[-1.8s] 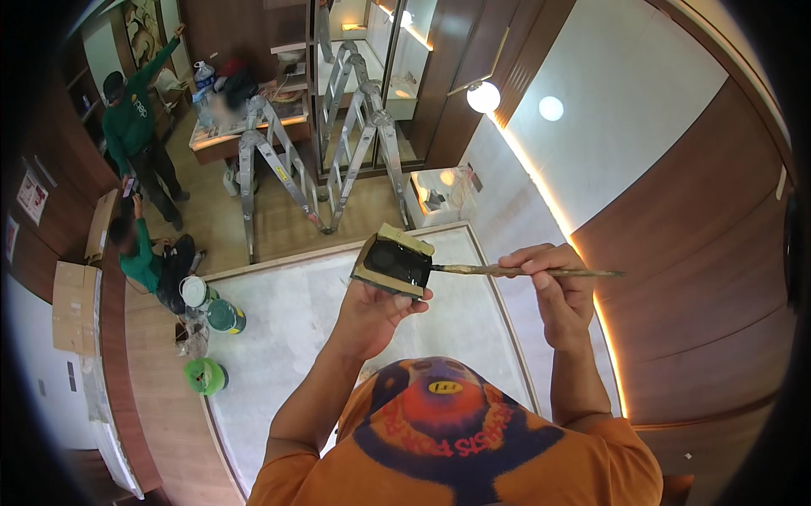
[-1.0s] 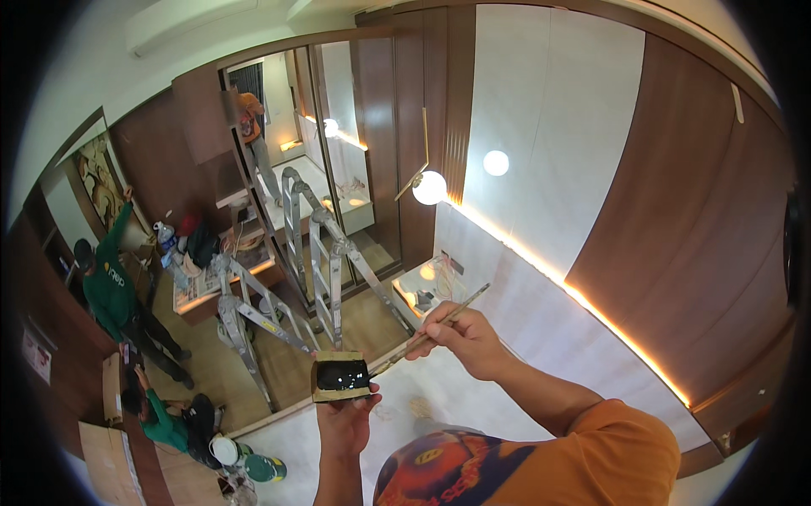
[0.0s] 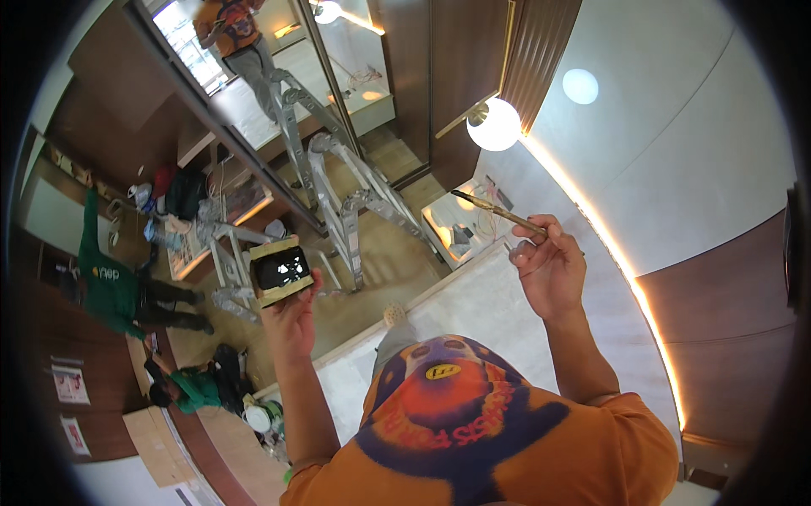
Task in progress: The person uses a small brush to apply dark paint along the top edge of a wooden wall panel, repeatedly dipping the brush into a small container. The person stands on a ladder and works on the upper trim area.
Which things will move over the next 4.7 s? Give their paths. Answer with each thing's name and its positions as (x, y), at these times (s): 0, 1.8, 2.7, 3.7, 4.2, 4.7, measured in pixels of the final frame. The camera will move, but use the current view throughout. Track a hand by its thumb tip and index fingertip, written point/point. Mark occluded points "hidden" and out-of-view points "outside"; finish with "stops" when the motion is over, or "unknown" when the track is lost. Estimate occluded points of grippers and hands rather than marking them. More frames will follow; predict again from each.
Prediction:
small black paint container with taped edges: (281, 269) (332, 70) (353, 11) outside stops
thin wooden paintbrush: (513, 218) hidden outside outside outside outside
left hand: (308, 292)/(273, 253) (344, 78)/(331, 67) (364, 21)/(355, 9) outside outside outside

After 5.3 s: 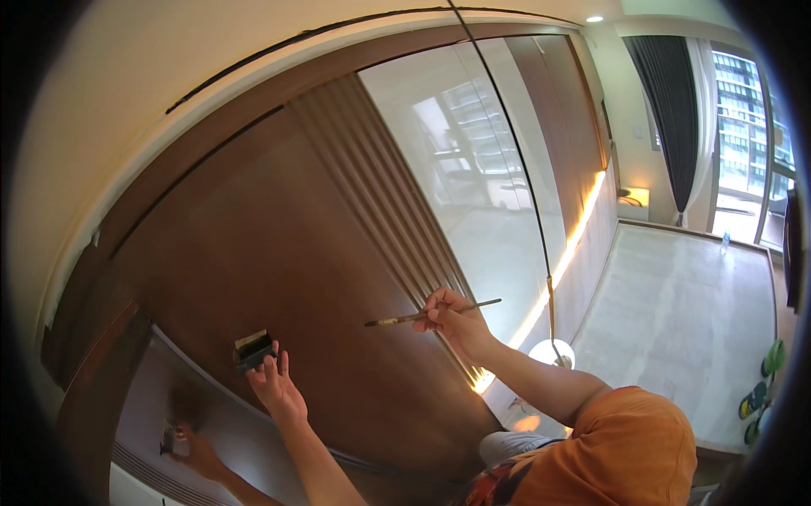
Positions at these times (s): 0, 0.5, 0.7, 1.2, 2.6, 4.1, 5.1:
small black paint container with taped edges: (253, 349) (276, 398) (302, 407) (321, 410) (313, 416) (326, 410) (300, 444)
thin wooden paintbrush: (433, 312) (455, 326) (465, 319) (383, 326) (336, 327) (236, 65) (99, 238)
left hand: (263, 360)/(251, 347) (283, 415)/(279, 387) (314, 425)/(298, 397) (346, 427)/(311, 398) (340, 420)/(309, 405) (352, 415)/(318, 402) (322, 446)/(297, 437)
right hand: (431, 311)/(428, 308) (445, 334)/(442, 327) (448, 331)/(452, 323) (387, 332)/(381, 321) (332, 360)/(325, 359) (207, 87)/(207, 79) (85, 242)/(77, 236)

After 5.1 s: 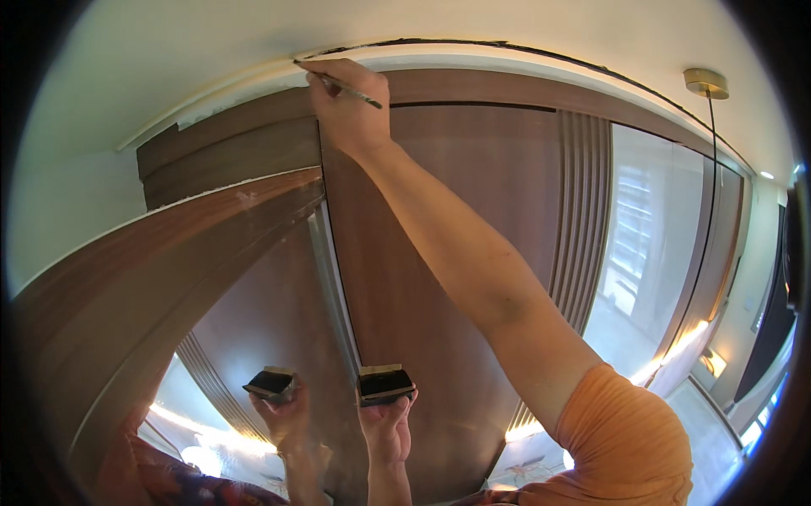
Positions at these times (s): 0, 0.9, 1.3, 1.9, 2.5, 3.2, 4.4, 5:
thin wooden paintbrush: (337, 83) (389, 93) (336, 94) (547, 86) (496, 93) (517, 95) (552, 84) (462, 305)
left hand: (406, 398)/(383, 376) (401, 399)/(379, 379) (396, 400)/(373, 379) (395, 402)/(370, 380) (391, 404)/(364, 381) (392, 403)/(364, 380) (394, 403)/(369, 380) (416, 415)/(372, 376)
right hand: (318, 76)/(311, 64) (379, 71)/(369, 62) (322, 82)/(314, 70) (524, 67)/(525, 55) (480, 74)/(479, 60) (502, 73)/(502, 58) (528, 68)/(523, 57) (430, 342)/(432, 345)

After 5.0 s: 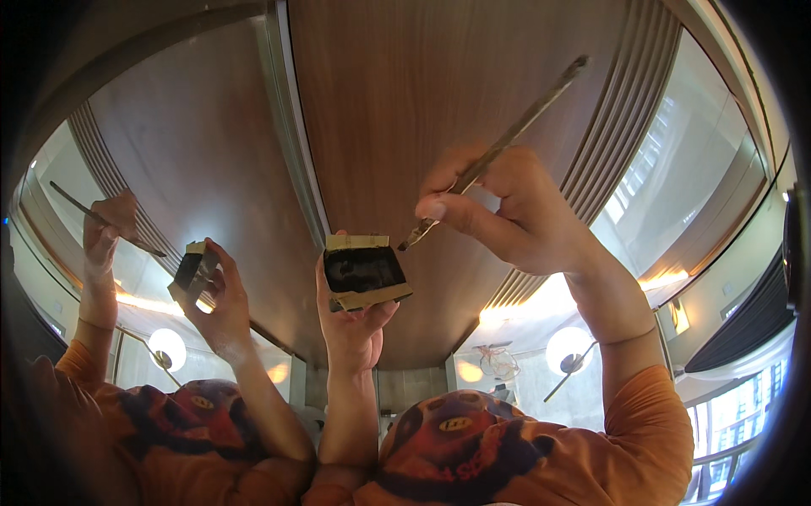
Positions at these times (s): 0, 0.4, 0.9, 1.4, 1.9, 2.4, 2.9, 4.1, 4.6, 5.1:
small black paint container with taped edges: (365, 271) (368, 269) (368, 267) (350, 267) (346, 267) stops
thin wooden paintbrush: (492, 154) (460, 175) (454, 174) hidden hidden hidden hidden hidden outside hidden
left hand: (397, 302)/(342, 241) (399, 301)/(345, 237) (401, 295)/(340, 238) (382, 295)/(329, 242) (379, 295)/(324, 241) (376, 289)/(322, 239) (381, 293)/(325, 241) (380, 295)/(323, 241) stops
right hand: (434, 205)/(435, 210) (413, 235)/(420, 236) (406, 239)/(412, 233) unknown

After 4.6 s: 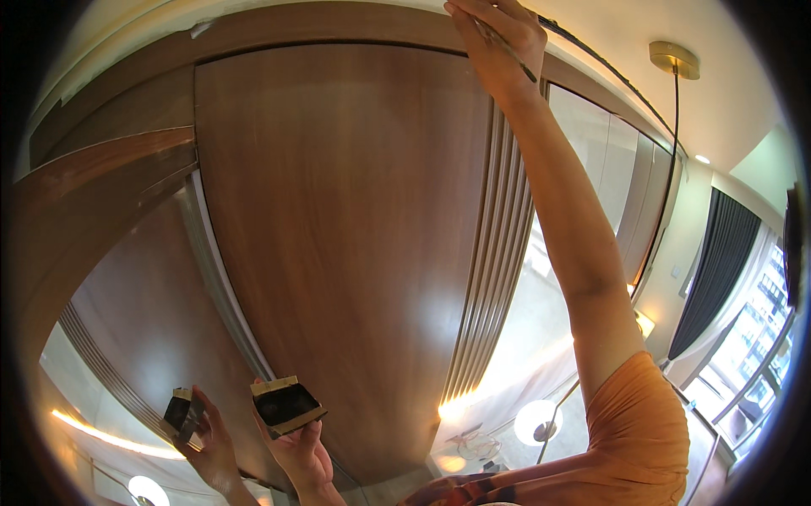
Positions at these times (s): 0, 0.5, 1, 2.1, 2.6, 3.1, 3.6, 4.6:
small black paint container with taped edges: (286, 405) (287, 406) (288, 373) (427, 219) (456, 198) (427, 176) (413, 200) (411, 207)
thin wooden paintbrush: (492, 34) (444, 20) (472, 170) (563, 193) (563, 152) (548, 124) (524, 139) (549, 116)
left hand: (319, 420)/(260, 384) (322, 420)/(261, 386) (310, 402)/(275, 362) (429, 251)/(436, 203) (464, 236)/(458, 179) (437, 200)/(425, 154) (422, 228)/(405, 169) (427, 241)/(419, 187)
right hand: (459, 7)/outside outside (446, 152)/(440, 142) (570, 190)/(559, 188) (564, 149)/(555, 149) (534, 128)/(526, 127) (485, 170)/(477, 172) (533, 114)/(519, 112)

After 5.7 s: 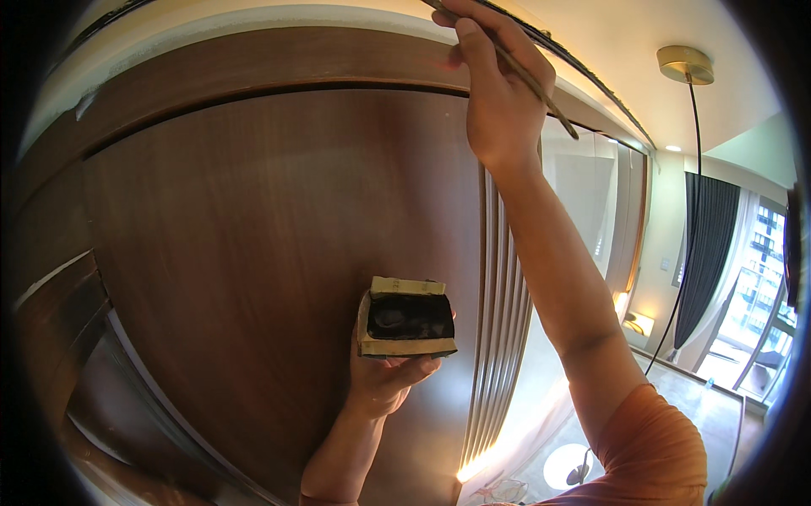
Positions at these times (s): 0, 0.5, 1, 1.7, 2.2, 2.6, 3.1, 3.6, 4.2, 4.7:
small black paint container with taped edges: (408, 318) (406, 317) (399, 321) (417, 317) (416, 317) (421, 316) (427, 327) (331, 486) outside outside
thin wooden paintbrush: (502, 53) (464, 56) (470, 59) (383, 33) (248, 28) (390, 19) (586, 257) (528, 363) (391, 481) (355, 492)
left hand: (439, 359)/(412, 295) (437, 361)/(410, 298) (431, 363)/(401, 301) (445, 361)/(415, 299) (444, 358)/(416, 296) (450, 358)/(418, 294) (440, 365)/(422, 298) outside/(301, 455) outside outside
right hand: (464, 20)/(450, 7) (421, 23)/(412, 0) (431, 37)/(423, 17) (329, 9)/outside (175, 16)/outside (329, 3)/outside (584, 258)/(584, 243) (533, 362)/(516, 354) outside outside

